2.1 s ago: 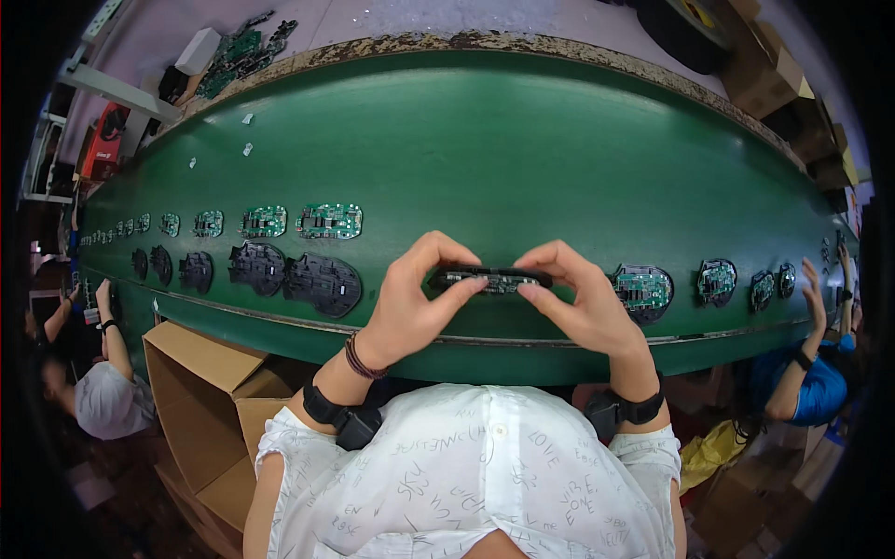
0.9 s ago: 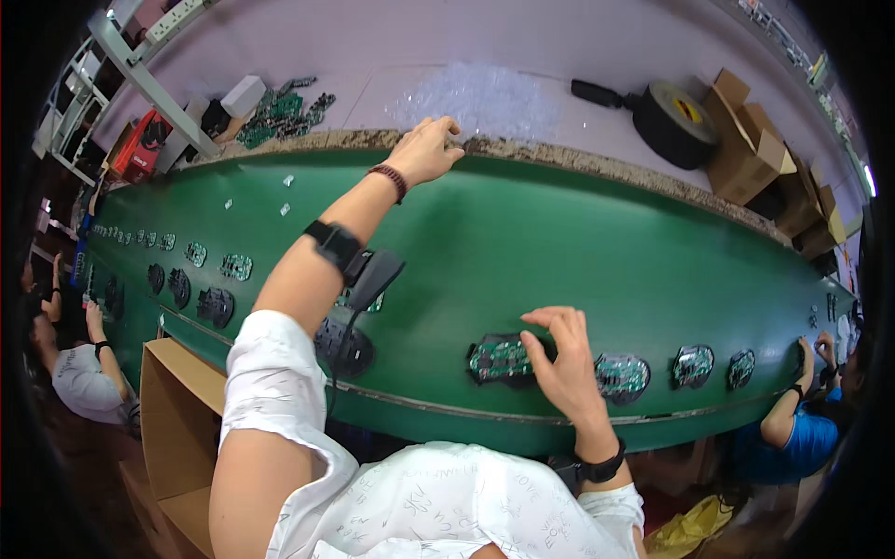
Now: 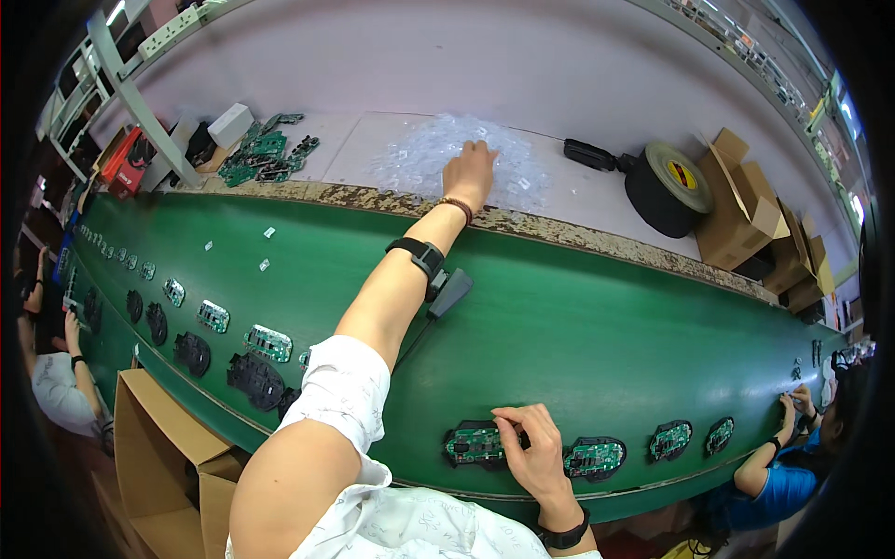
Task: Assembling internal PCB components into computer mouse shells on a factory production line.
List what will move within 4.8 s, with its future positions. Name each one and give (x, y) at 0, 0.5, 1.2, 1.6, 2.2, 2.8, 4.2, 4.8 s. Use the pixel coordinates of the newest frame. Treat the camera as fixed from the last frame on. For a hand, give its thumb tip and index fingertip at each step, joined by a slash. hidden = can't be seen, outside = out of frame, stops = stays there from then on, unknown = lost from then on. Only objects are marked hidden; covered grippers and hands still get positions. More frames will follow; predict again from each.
black mouse base shell: (289, 404) (289, 404) (289, 404) (289, 404) (322, 424) (378, 449) (375, 436) (341, 432)
green circuit board: (306, 358) (306, 358) (306, 358) (306, 358) (306, 358) (306, 358) (306, 358) (364, 371)
small clear plastic lens: hidden hidden (329, 297) (333, 297) (356, 356) (389, 429) hidden (377, 432)
left hand: (491, 150)/(478, 153) (373, 226)/(362, 244) (167, 219)/(153, 215) (315, 287)/(316, 273) (325, 276)/(324, 271) (378, 424)/(376, 420) (375, 431)/(375, 422) (343, 433)/(338, 404)
right hand: (498, 419)/(497, 411) (506, 412)/(503, 401) (496, 393)/(493, 383) (374, 391)/(376, 351) (351, 444)/(356, 384) (390, 452)/(396, 387) (396, 450)/(405, 382) (394, 386)/(399, 345)

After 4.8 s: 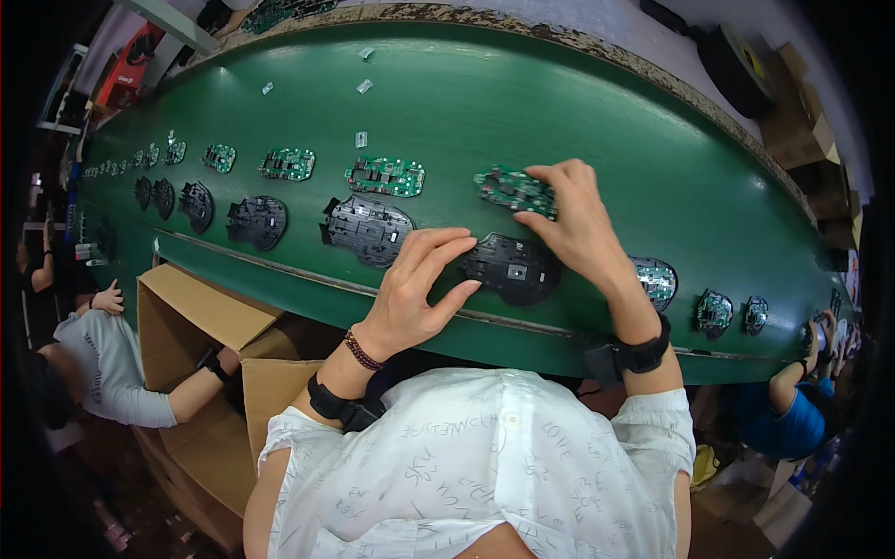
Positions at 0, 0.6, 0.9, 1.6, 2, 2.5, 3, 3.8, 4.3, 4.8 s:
black mouse base shell: (509, 268) (514, 273) (511, 271) (511, 273) (518, 275) (518, 275) (506, 272) (499, 256) (486, 268) (477, 286)
green circuit board: (516, 191) (514, 267) (509, 266) (512, 266) (518, 268) (521, 270) (507, 285) (498, 269) (488, 261) (481, 268)
left hand: (468, 281)/(470, 240) (473, 299)/(483, 226) (473, 298)/(482, 223) (492, 298)/(506, 231) (507, 289)/(521, 244) (511, 284)/(520, 245) (502, 276)/(493, 258) (494, 255)/(492, 245) (477, 242)/(475, 239) (454, 293)/(461, 292)
right hand: (521, 218)/(529, 169) (530, 296)/(531, 246) (526, 293)/(525, 244) (521, 294)/(524, 235) (523, 309)/(534, 230) (520, 305)/(534, 239) (517, 275)/(528, 263) (516, 250)/(517, 252) (523, 242)/(512, 239) (503, 309)/(490, 281)

